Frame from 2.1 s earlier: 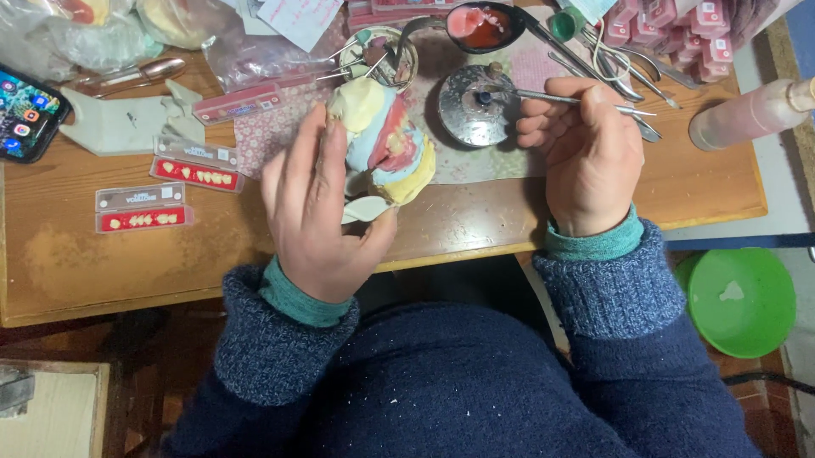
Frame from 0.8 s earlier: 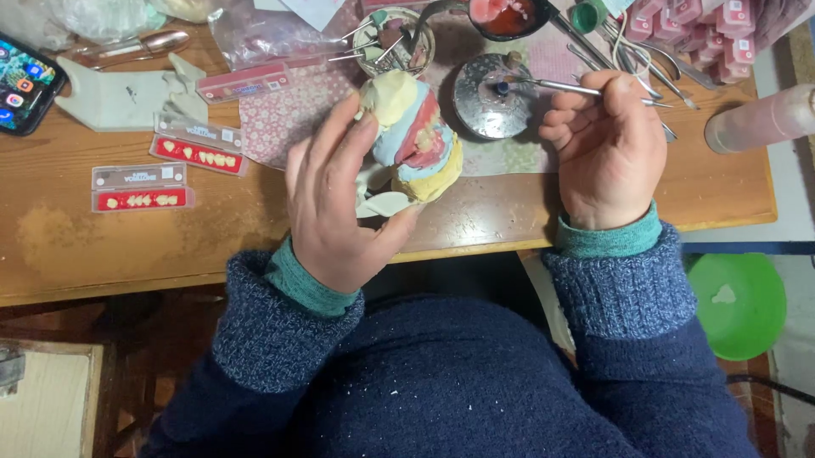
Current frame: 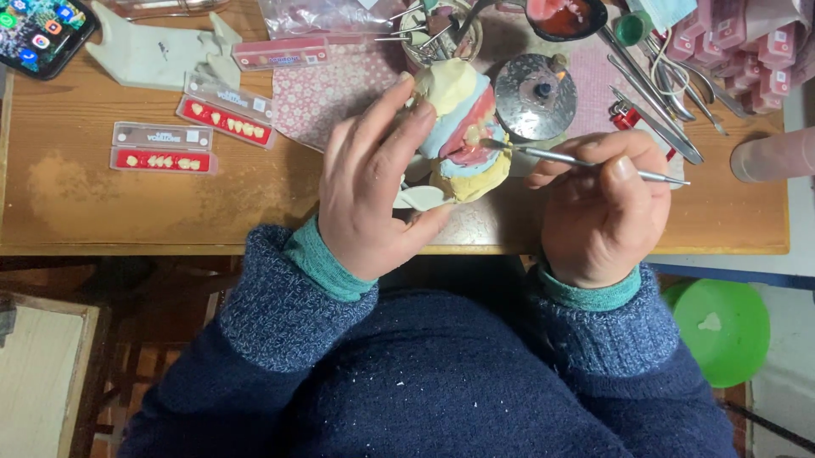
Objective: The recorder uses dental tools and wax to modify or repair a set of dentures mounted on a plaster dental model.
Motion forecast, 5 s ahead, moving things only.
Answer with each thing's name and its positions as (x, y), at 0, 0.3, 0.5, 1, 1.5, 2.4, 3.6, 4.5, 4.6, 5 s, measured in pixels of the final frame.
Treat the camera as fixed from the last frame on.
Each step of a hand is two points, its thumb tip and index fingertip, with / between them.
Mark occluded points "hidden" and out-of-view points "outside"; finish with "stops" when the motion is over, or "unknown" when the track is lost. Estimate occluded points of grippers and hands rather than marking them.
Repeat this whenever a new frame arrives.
metal wax spatula: (586, 163) (582, 163) (577, 173) (578, 166) (666, 52) (573, 166) (633, 108) (633, 109) (637, 120) (588, 210)
left hand: (445, 199)/(420, 115) (448, 198)/(418, 119) (446, 201)/(418, 119) (449, 202)/(423, 123) (445, 197)/(425, 116) (443, 209)/(421, 121) (442, 200)/(417, 112) (444, 202)/(420, 116) (443, 205)/(419, 115) (453, 213)/(425, 121)
right hand: (621, 165)/(587, 165) (624, 169)/(588, 168) (620, 174)/(586, 175) (623, 164)/(589, 168) (700, 39)/(657, 45) (617, 162)/(581, 168) (661, 96)/(628, 91) (666, 101)/(632, 94) (668, 110)/(628, 109) (614, 224)/(583, 197)

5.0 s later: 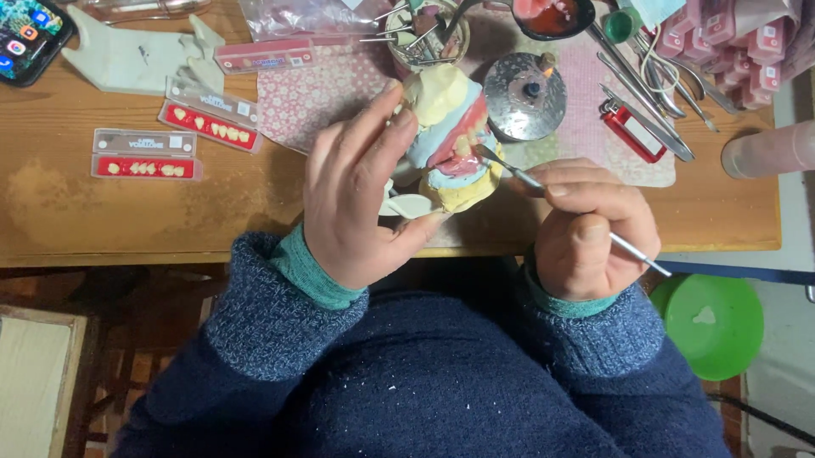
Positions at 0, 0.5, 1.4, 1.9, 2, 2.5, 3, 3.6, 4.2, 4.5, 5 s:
plaster dental model with dentures on articulator: (451, 139) (456, 142) (456, 143) (455, 143) (454, 142) (458, 141) (459, 145) (460, 145) (463, 146) (466, 149) (469, 157)
metal wax spatula: (573, 210) (565, 218) (567, 214) (612, 203) (655, 116) (647, 60) (569, 184) (568, 190) (584, 175) stops
left hand: (440, 213)/(407, 120) (440, 214)/(408, 123) (439, 215)/(407, 125) (442, 213)/(409, 124) (435, 212)/(406, 121) (437, 209)/(409, 118) (441, 214)/(408, 124) (442, 215)/(409, 126) (445, 220)/(413, 123) (444, 224)/(416, 128) (444, 227)/(420, 139)
right hand: (598, 225)/(568, 197) (562, 232)/(541, 209) (588, 234)/(566, 200) (645, 208)/(620, 181) (691, 119)/(663, 112) (679, 57)/(640, 56) (601, 185)/(566, 184) (602, 196)/(568, 191) (624, 168)/(587, 172) (627, 163)/(591, 167) (632, 165)/(597, 171)

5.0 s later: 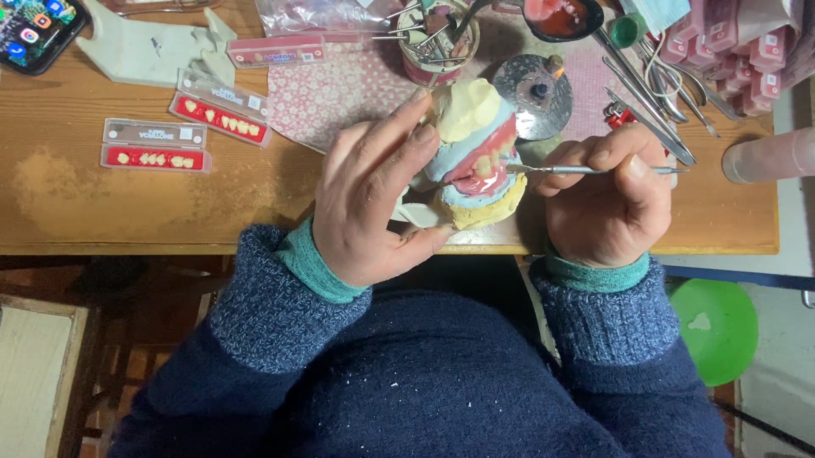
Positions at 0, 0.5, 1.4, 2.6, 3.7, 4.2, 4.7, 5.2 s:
plaster dental model with dentures on articulator: (474, 154) (478, 160) (480, 163) (477, 163) (473, 192) (498, 130) (406, 131) (426, 136)
metal wax spatula: (588, 169) (577, 181) (582, 168) (631, 152) (564, 133) (607, 134) (527, 161) (623, 120)
left hand: (446, 224)/(427, 134) (448, 225)/(436, 137) (447, 228)/(439, 135) (445, 224)/(431, 131) (418, 248)/(454, 126) (431, 219)/(393, 130) (431, 194)/(350, 48) (448, 206)/(372, 68)
right hand: (635, 165)/(600, 170) (618, 172)/(580, 183) (626, 147)/(590, 168) (670, 145)/(633, 155) (507, 272)/(553, 160) (463, 221)/(566, 158) (470, 253)/(505, 170) (644, 104)/(612, 99)

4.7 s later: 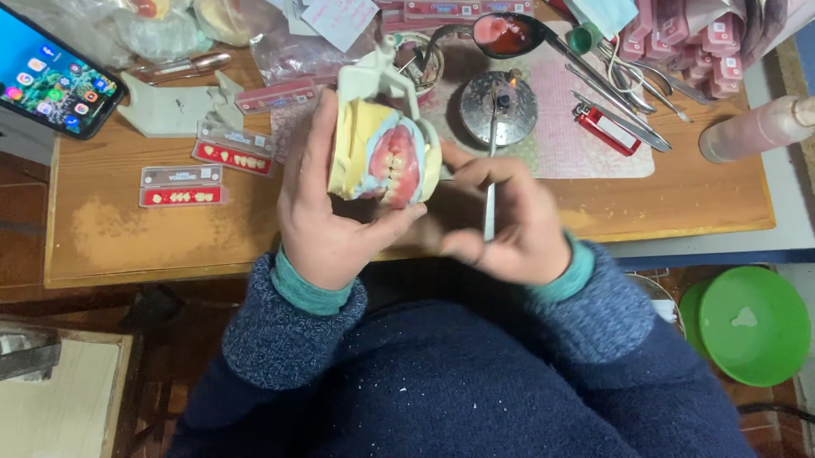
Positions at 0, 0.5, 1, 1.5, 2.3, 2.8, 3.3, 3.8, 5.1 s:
plaster dental model with dentures on articulator: (382, 151) (400, 154) (423, 167) (435, 172) stops
metal wax spatula: (492, 165) (587, 121) (614, 65) (593, 95) (547, 188) (611, 114) (613, 66) (548, 187) (554, 201)
left hand: (416, 204)/(323, 91) (430, 213)/(347, 104) (448, 222)/(380, 107) (457, 230)/(398, 118) stops
right hand: (451, 252)/(475, 176) (602, 104)/(574, 103) (642, 58)/(608, 63) (641, 89)/(605, 96) (579, 182)/(550, 191) (650, 117)/(616, 126) (641, 67)/(604, 77) (580, 180)/(550, 189) (578, 210)/(556, 208)

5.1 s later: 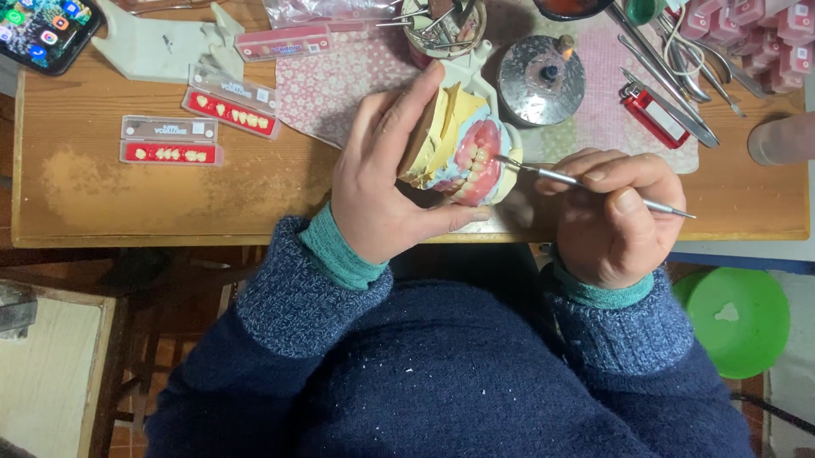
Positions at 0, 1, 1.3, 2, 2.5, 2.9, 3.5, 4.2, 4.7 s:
metal wax spatula: (595, 187) (631, 97) (634, 99) (635, 102) (639, 102) (585, 185) (575, 195) (577, 192) (682, 87)
right hand: (623, 199)/(594, 195) (657, 87)/(626, 81) (656, 90)/(625, 87) (655, 88)/(629, 89) (657, 89)/(629, 78) (588, 190)/(576, 180) (577, 198)/(565, 190) (586, 188)/(567, 186) (695, 68)/(671, 73)

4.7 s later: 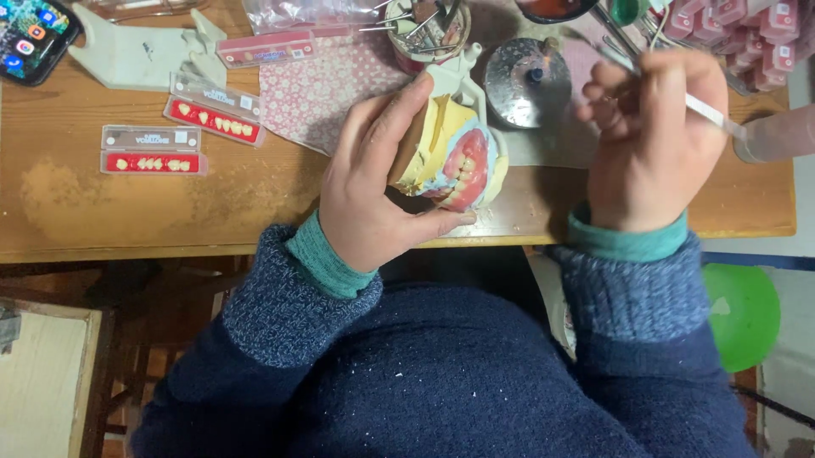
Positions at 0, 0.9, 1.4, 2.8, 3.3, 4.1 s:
metal wax spatula: (662, 89) (570, 169) (576, 181) (574, 223) (588, 222) (577, 211)
right hand: (675, 71)/(652, 75) (615, 161)/(570, 167) (601, 186)/(571, 183) (580, 225)/(560, 217) (601, 228)/(575, 214) (617, 225)/(573, 209)

